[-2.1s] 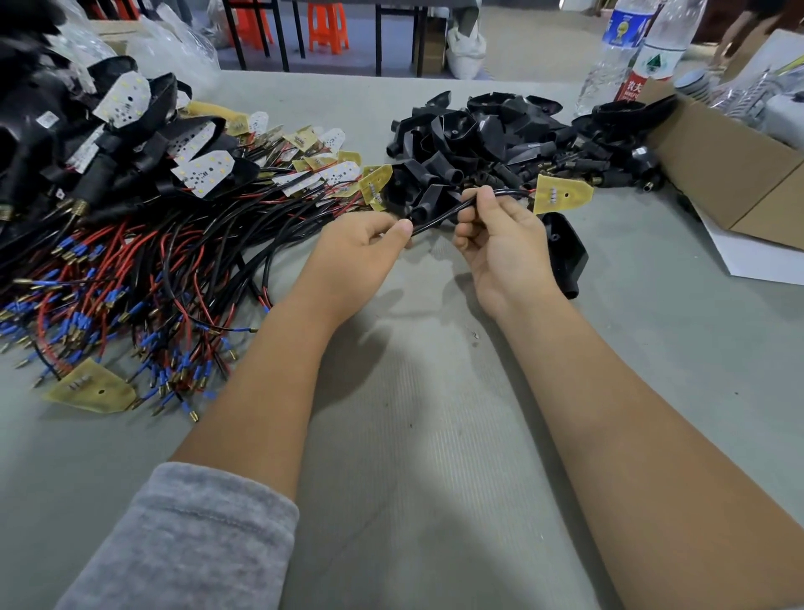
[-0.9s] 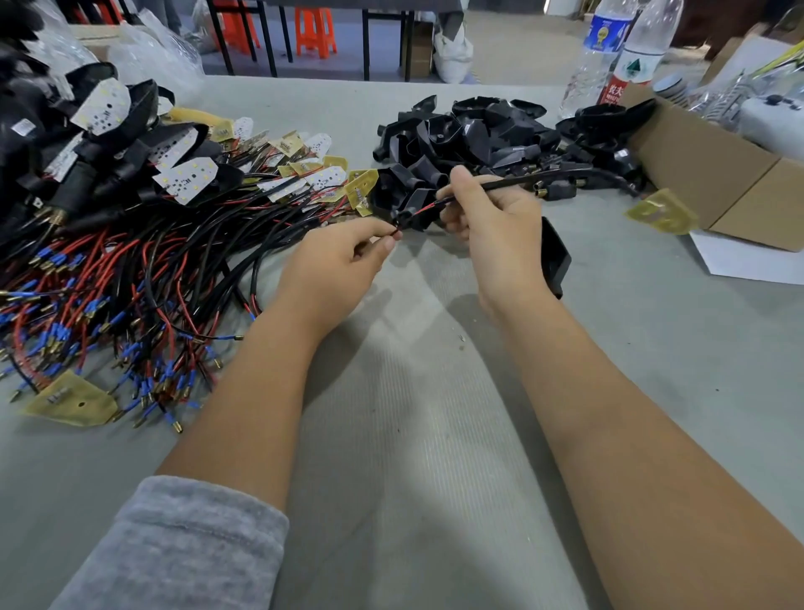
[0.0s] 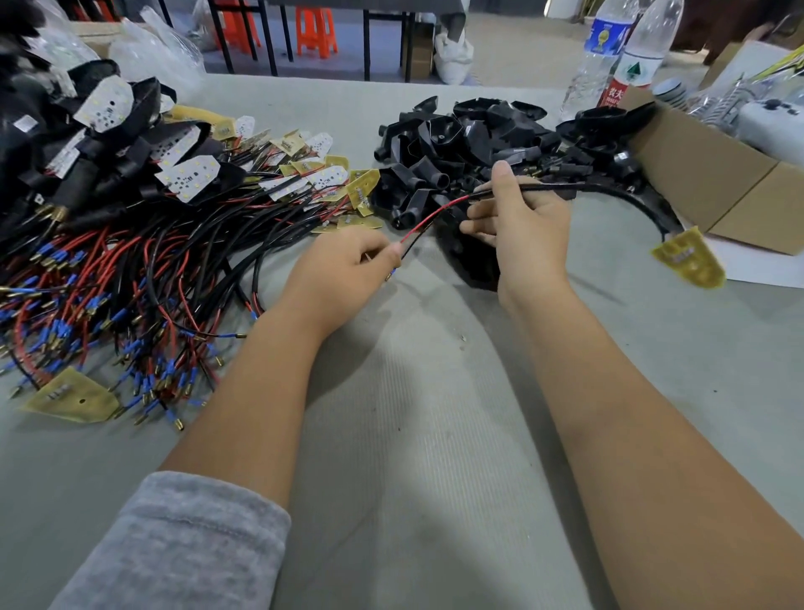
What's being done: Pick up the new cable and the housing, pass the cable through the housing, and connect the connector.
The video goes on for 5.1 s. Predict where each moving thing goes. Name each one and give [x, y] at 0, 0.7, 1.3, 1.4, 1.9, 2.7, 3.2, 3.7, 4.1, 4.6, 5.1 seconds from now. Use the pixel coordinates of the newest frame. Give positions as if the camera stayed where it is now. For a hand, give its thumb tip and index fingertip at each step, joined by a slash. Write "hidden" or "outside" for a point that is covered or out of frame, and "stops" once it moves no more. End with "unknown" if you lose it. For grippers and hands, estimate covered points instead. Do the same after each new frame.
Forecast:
black cable with LED board and red and black leads: [553, 187] [540, 211] [538, 182] [535, 186] [523, 193] [507, 197] [499, 191] [447, 197] [404, 210] [331, 198] [324, 205]
black plastic lamp housing: [474, 257] [436, 270] [350, 247] [354, 247] [392, 247] [399, 227] [407, 206] [409, 209] [406, 215] [364, 195] [358, 205]
left hand: [399, 242]/[389, 271] [413, 267]/[408, 251] [315, 213]/[323, 225] [322, 210]/[326, 212] [398, 238]/[397, 210] [414, 263]/[392, 185] [393, 212]/[395, 195] [324, 182]/[369, 172] [371, 205]/[388, 194] [305, 192]/[320, 187] [297, 196]/[312, 194]
right hand: [501, 164]/[482, 196] [470, 197]/[453, 189] [490, 164]/[463, 180] [473, 170]/[456, 189] [441, 199]/[432, 218] [421, 223]/[422, 224] [444, 189]/[442, 191] [469, 189]/[458, 197] [421, 208]/[417, 208] [434, 212]/[432, 234] [454, 222]/[443, 208]

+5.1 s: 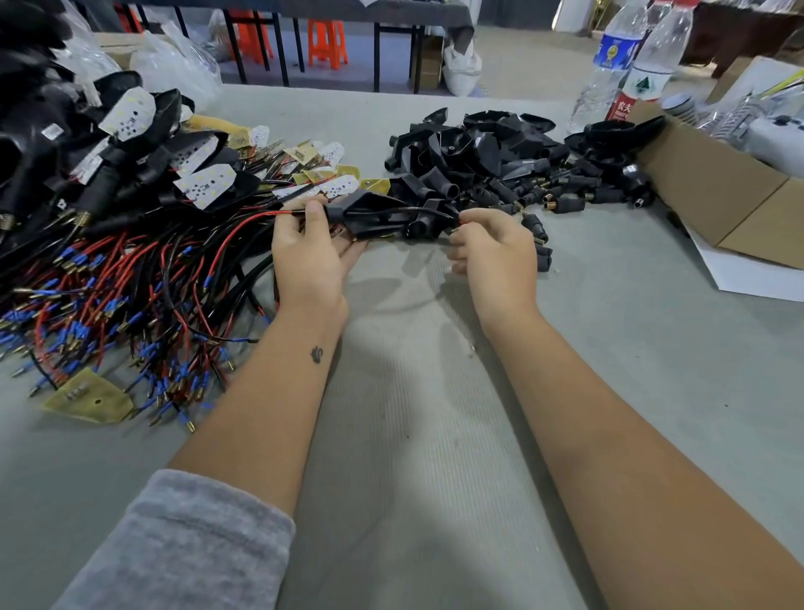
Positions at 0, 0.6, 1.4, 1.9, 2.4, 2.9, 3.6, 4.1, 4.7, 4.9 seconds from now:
black cable with LED board and red and black leads: [337, 214] [360, 215] [312, 203] [308, 200] [308, 192] [297, 191] [342, 185] [337, 316] [341, 337] [345, 342]
black plastic lamp housing: [371, 214] [409, 217] [369, 186] [371, 199] [413, 225] [414, 240] [465, 232] [429, 337] [439, 382] [448, 400]
left hand: [311, 205]/[325, 203] [356, 205]/[375, 201] [303, 192]/[330, 187] [312, 190]/[332, 190] [378, 196]/[390, 201] [412, 238]/[406, 214] [280, 176]/[306, 164] [330, 199]/[356, 207] [359, 230]/[383, 221] [368, 230]/[381, 228]
right hand: [464, 232]/[453, 218] [463, 227]/[494, 238] [454, 217]/[443, 233] [446, 245]/[451, 227] [436, 231]/[449, 226] [424, 240]/[426, 223] [458, 218]/[456, 230] [412, 345]/[421, 335] [529, 263]/[524, 245] [521, 265]/[529, 244]

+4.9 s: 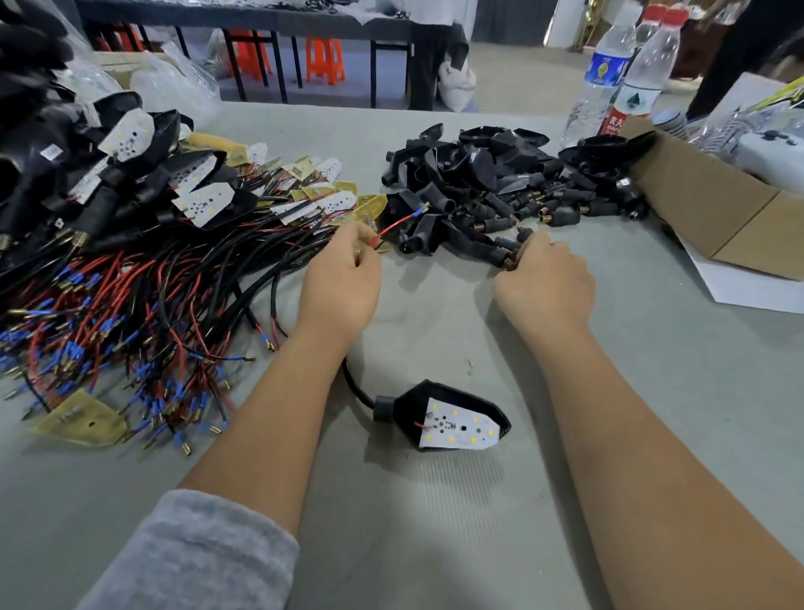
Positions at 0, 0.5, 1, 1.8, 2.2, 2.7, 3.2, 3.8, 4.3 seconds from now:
black cable with LED board and red and black leads: [343, 358] [344, 359] [347, 355] [346, 359] [349, 360] [348, 359] [354, 367] [364, 357] [377, 345]
black plastic lamp housing: [447, 416] [451, 423] [453, 426] [458, 433] [462, 442] [463, 443] [466, 454] [473, 470] [475, 479]
black cylindrical connector with brass tip: [518, 254] [495, 227] [469, 234] [464, 234] [459, 232] [463, 229] [429, 244] [448, 236] [433, 243]
left hand: [365, 246]/[378, 245] [362, 266]/[369, 269] [400, 243]/[404, 260] [408, 246]/[412, 255] [416, 241]/[420, 247] [409, 238]/[410, 248] [388, 255]/[399, 243] [404, 246]/[403, 258] [400, 254]/[397, 236]
right hand: [518, 279]/[526, 258] [484, 243]/[494, 215] [463, 228]/[467, 232] [460, 227]/[459, 231] [455, 225]/[452, 232] [457, 223]/[447, 227] [415, 248]/[418, 246] [441, 227]/[435, 237] [427, 235]/[421, 240]

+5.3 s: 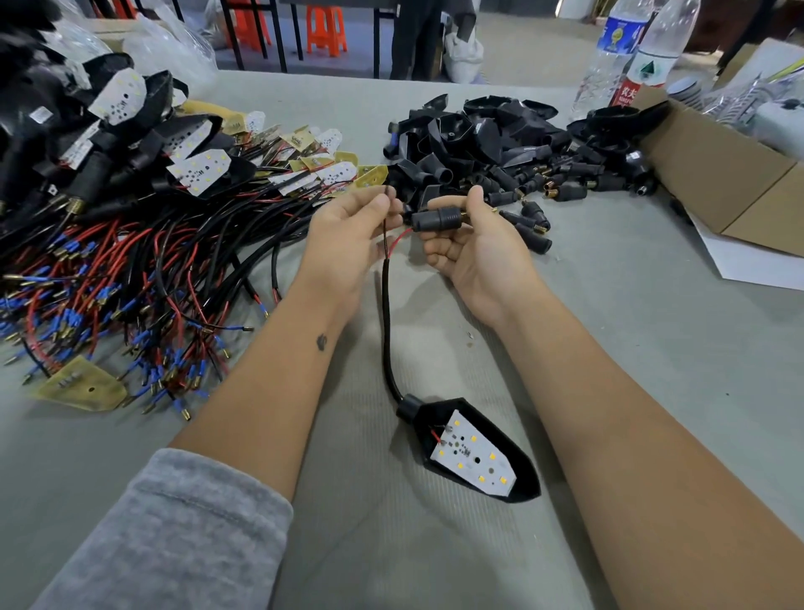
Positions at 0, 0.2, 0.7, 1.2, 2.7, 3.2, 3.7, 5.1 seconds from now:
black cable with LED board and red and black leads: [386, 314] [397, 309] [410, 315] [450, 311] [429, 318] [435, 315] [429, 318] [428, 321]
black plastic lamp housing: [472, 450] [474, 454] [476, 463] [467, 482] [479, 488] [482, 497] [480, 496] [495, 506]
left hand: [382, 201]/[394, 195] [344, 176]/[366, 178] [309, 190]/[336, 189] [399, 222]/[403, 216] [403, 214]/[391, 206] [394, 213]/[402, 207] [384, 215]/[391, 210] [416, 217]/[408, 203]
right hand: [473, 190]/[428, 209] [486, 192]/[439, 202] [481, 197]/[442, 206] [481, 195]/[445, 204] [435, 213]/[428, 202] [446, 206]/[446, 192] [435, 226]/[430, 193] [431, 205]/[438, 197]

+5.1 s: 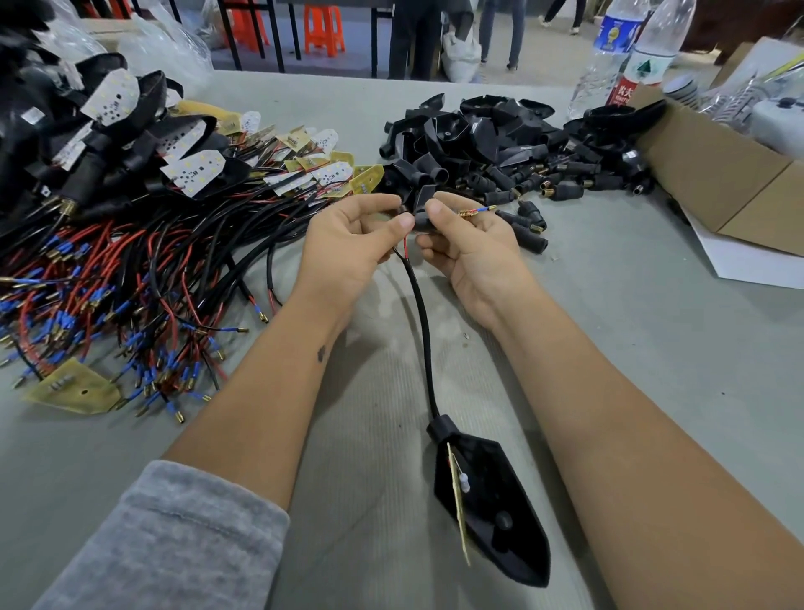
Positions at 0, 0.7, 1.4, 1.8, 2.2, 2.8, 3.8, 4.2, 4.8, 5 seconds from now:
black cable with LED board and red and black leads: [423, 321] [420, 322] [386, 314] [396, 319] [389, 319] [391, 314] [386, 318] [384, 306] stops
black plastic lamp housing: [491, 506] [491, 507] [468, 474] [469, 477] [466, 479] [468, 477] [466, 471] [446, 451] [444, 463] [445, 463]
black cylindrical connector with brass tip: [431, 221] [434, 217] [440, 215] [429, 215] [423, 219] [427, 221] [414, 223] [426, 218] [430, 227] [426, 226]
left hand: [411, 217]/[403, 203] [413, 214]/[411, 218] [393, 215]/[402, 219] [389, 226]/[403, 236] [380, 221]/[396, 232] [396, 225]/[406, 223] [415, 228]/[413, 228] [422, 225]/[417, 237] [424, 228]/[421, 259] [418, 213]/[423, 264]
right hand: [426, 205]/[433, 196] [434, 200]/[436, 196] [455, 207]/[470, 191] [445, 200]/[466, 200] [457, 206]/[460, 206] [460, 217]/[462, 201] [460, 203]/[456, 199] [494, 192]/[488, 195] [490, 192]/[486, 194] [479, 194]/[475, 194]

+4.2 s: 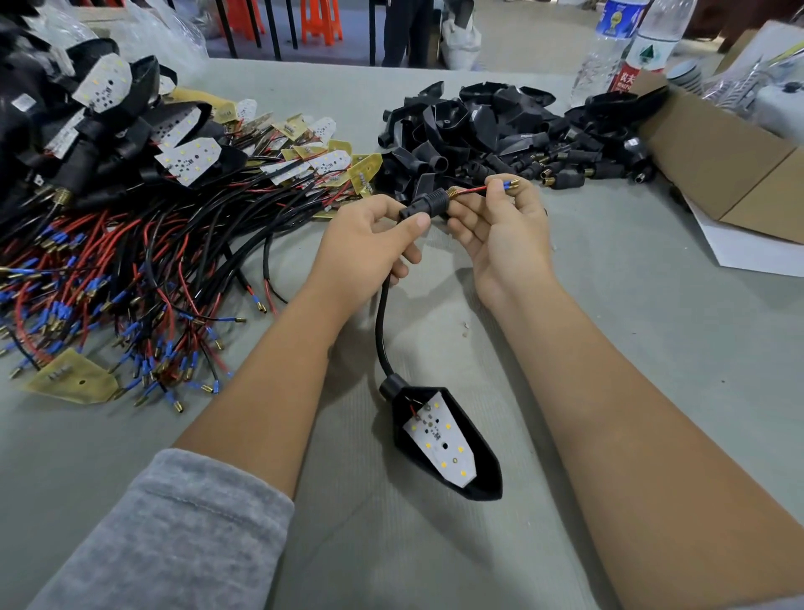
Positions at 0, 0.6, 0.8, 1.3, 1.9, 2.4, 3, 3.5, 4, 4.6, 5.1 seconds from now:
black cable with LED board and red and black leads: [383, 296] [383, 299] [385, 299] [396, 298] [373, 262] [361, 257] [361, 253] [361, 255] [367, 248] [399, 236] [406, 227]
black plastic lamp housing: [446, 440] [444, 452] [445, 452] [448, 452] [394, 381] [374, 381] [375, 379] [378, 382] [378, 380] [361, 368] [358, 366]
black cylindrical connector with brass tip: [426, 206] [430, 215] [425, 214] [439, 223] [440, 207] [433, 209] [431, 206] [425, 217] [426, 214] [429, 221] [428, 214]
left hand: [422, 214]/[416, 226] [424, 216]/[421, 248] [417, 202]/[423, 254] [441, 240]/[426, 262] [402, 226]/[418, 231] [397, 223]/[409, 235] [398, 208]/[409, 229] [395, 216]/[407, 234] [406, 211]/[403, 230] [409, 224]/[408, 243] [409, 218]/[407, 240]
right hand: [495, 179]/[489, 182] [491, 180]/[486, 181] [479, 182]/[475, 182] [495, 185]/[494, 183] [512, 184]/[507, 183] [473, 181]/[495, 175] [469, 186]/[473, 185] [446, 200]/[448, 197] [455, 183]/[426, 203] [516, 173]/[486, 194] [465, 183]/[454, 193]

